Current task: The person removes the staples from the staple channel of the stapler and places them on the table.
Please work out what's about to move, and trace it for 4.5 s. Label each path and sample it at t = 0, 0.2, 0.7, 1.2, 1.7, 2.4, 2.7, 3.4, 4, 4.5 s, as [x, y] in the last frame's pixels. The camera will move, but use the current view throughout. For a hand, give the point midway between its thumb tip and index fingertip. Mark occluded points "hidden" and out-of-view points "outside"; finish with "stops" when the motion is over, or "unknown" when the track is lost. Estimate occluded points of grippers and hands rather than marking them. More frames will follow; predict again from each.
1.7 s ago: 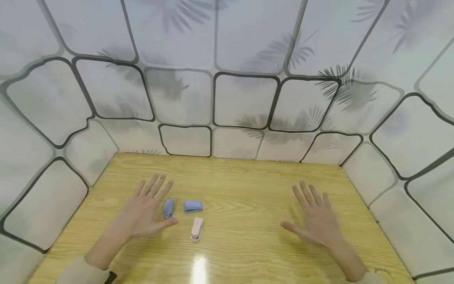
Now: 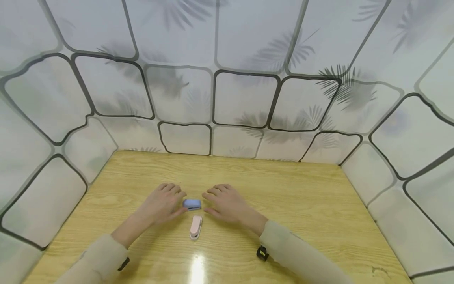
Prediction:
blue mini stapler: [192, 204] [192, 204] [197, 204] [209, 206] [228, 209] [250, 213] [260, 212] [279, 211] stops
left hand: [185, 202] [183, 205] [189, 204] [202, 205] [221, 209] [243, 213] [254, 213] [273, 213] stops
right hand: [203, 202] [200, 204] [204, 204] [216, 205] [233, 208] [256, 212] [266, 212] [283, 211] [277, 212] [278, 212]

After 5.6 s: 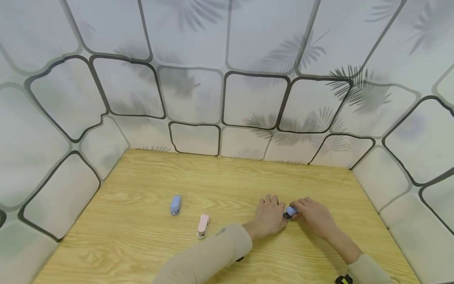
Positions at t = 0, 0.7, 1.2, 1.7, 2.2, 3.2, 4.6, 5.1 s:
right hand: [291, 212] [300, 207] [304, 204] [305, 203] [307, 197] [294, 212] [291, 214] [303, 214]

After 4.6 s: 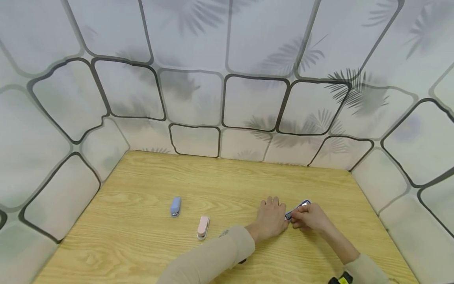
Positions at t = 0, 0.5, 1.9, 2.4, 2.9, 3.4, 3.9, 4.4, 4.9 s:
small strip of staples: hidden [301, 216] [297, 233] hidden hidden hidden [297, 233] stops
left hand: [284, 217] [283, 217] [285, 217] [272, 215] [243, 211] [214, 218] [199, 231] [199, 236] [202, 234]
right hand: [291, 216] [303, 216] [301, 232] [295, 226] [269, 218] [239, 217] [214, 223] [201, 226] [206, 227]

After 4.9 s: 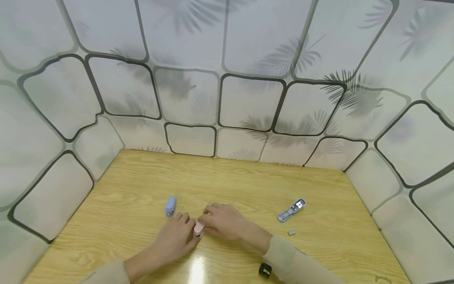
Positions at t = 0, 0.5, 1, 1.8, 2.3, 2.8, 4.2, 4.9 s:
pink mini stapler: [199, 228] [209, 225] [220, 222] [237, 213] [241, 211] stops
left hand: [197, 234] [204, 231] [215, 227] [231, 218] [236, 215] stops
right hand: [201, 226] [212, 224] [223, 221] [239, 213] [245, 210] [243, 211] [243, 209] [248, 206]

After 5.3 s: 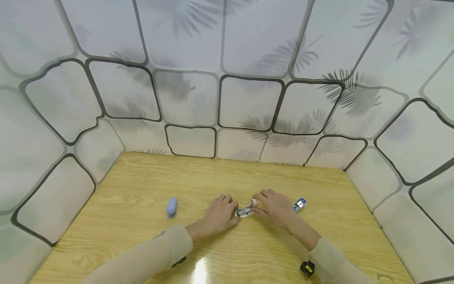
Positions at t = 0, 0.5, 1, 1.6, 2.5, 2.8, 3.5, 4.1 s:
right hand: [252, 205] [258, 204] [263, 201] [264, 198] [261, 207] [254, 207] [247, 210] [247, 210]

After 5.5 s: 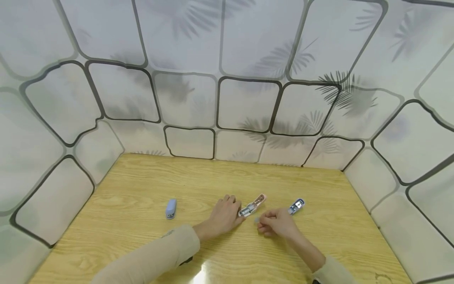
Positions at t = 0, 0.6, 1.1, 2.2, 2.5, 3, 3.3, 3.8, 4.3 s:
small strip of staples: [258, 221] [251, 228] [250, 230] hidden hidden hidden hidden hidden hidden
left hand: [241, 216] [241, 216] [241, 216] [208, 215] [186, 213] [169, 213] [171, 212] [172, 213] [178, 215]
right hand: [259, 220] [253, 227] [252, 229] [225, 216] [207, 213] [190, 213] [186, 211] [181, 207] [180, 209]

